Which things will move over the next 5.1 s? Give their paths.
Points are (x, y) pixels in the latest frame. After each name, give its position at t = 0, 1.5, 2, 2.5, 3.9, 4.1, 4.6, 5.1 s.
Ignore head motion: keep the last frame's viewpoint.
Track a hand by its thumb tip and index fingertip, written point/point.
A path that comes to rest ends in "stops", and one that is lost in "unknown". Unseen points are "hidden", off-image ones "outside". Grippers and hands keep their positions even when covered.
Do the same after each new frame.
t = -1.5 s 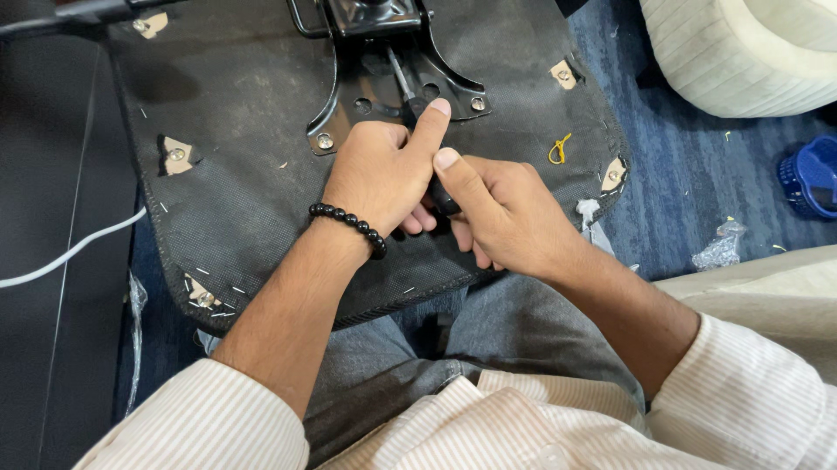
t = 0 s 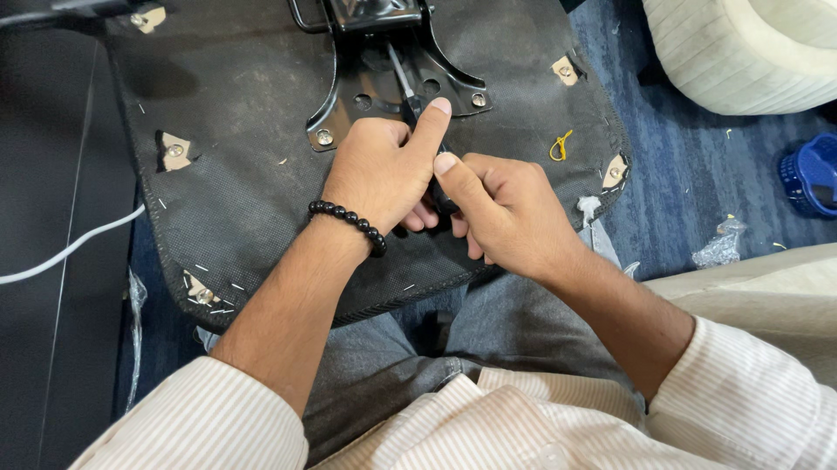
right hand: (445, 162)/(458, 218) (436, 173)/(464, 215) (435, 166)/(451, 211) (429, 176)/(453, 184) (437, 172)/(456, 189) (444, 162)/(452, 192) (439, 170)/(454, 192) (446, 164)/(456, 198)

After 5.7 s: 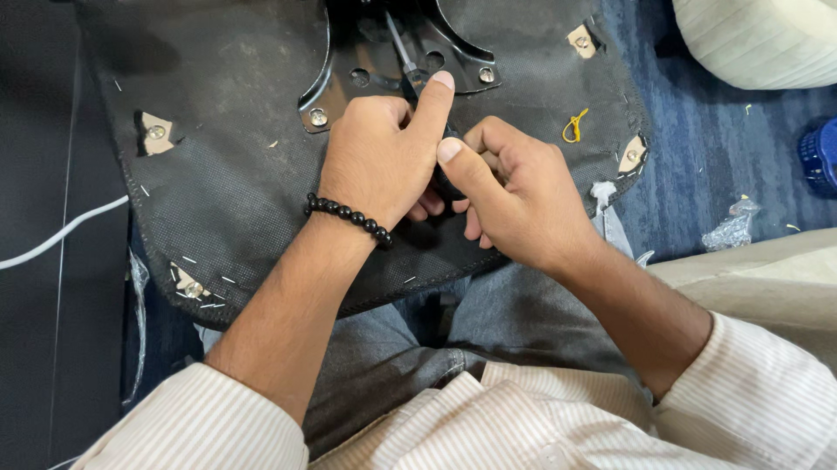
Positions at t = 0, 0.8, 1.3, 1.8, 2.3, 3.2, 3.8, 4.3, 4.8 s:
right hand: (448, 149)/(459, 179) (441, 148)/(464, 158) (451, 159)/(460, 192) (440, 186)/(471, 170) (453, 170)/(466, 183) (434, 203)/(470, 147) (450, 170)/(458, 174) (437, 179)/(454, 172) (437, 180)/(455, 171)

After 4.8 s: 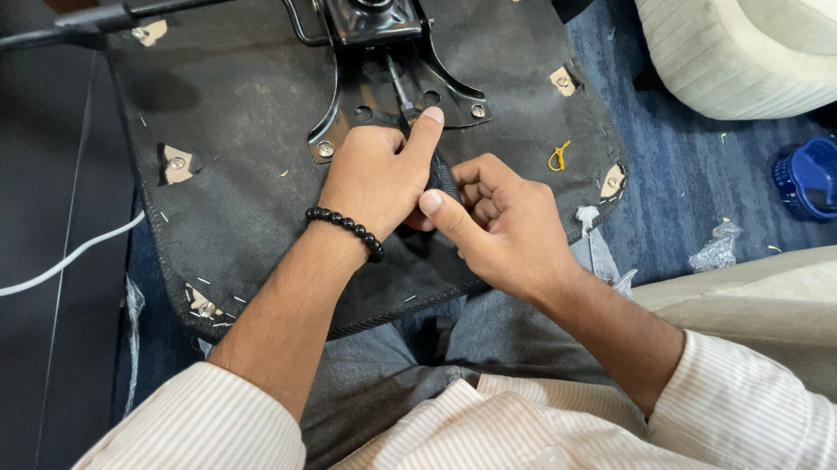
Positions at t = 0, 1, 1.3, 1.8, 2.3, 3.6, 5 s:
right hand: (430, 202)/(447, 193) (420, 210)/(448, 193) (420, 209)/(448, 193) (419, 208)/(450, 193) (430, 198)/(451, 202) (444, 178)/(455, 219) (428, 192)/(451, 227)

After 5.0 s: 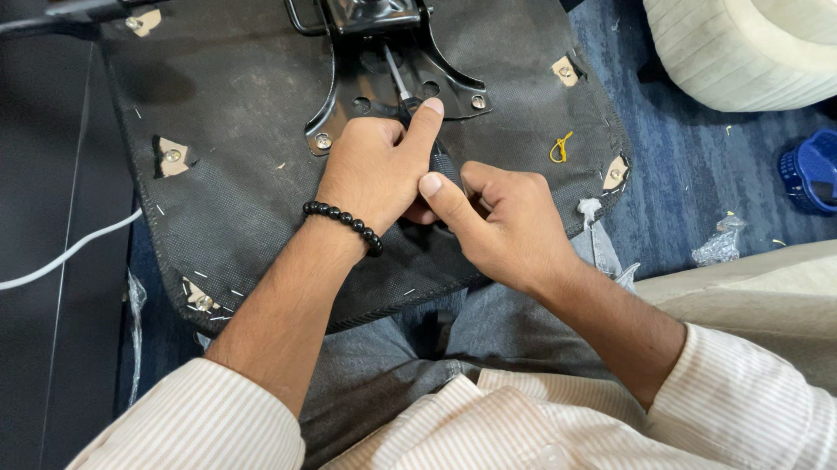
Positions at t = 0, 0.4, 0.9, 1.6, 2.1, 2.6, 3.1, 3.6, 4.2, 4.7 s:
right hand: (429, 185)/(452, 221) (421, 194)/(470, 215) (420, 192)/(464, 201) (425, 194)/(470, 215) (448, 173)/(458, 217) (418, 210)/(468, 203) (418, 203)/(468, 203) stops

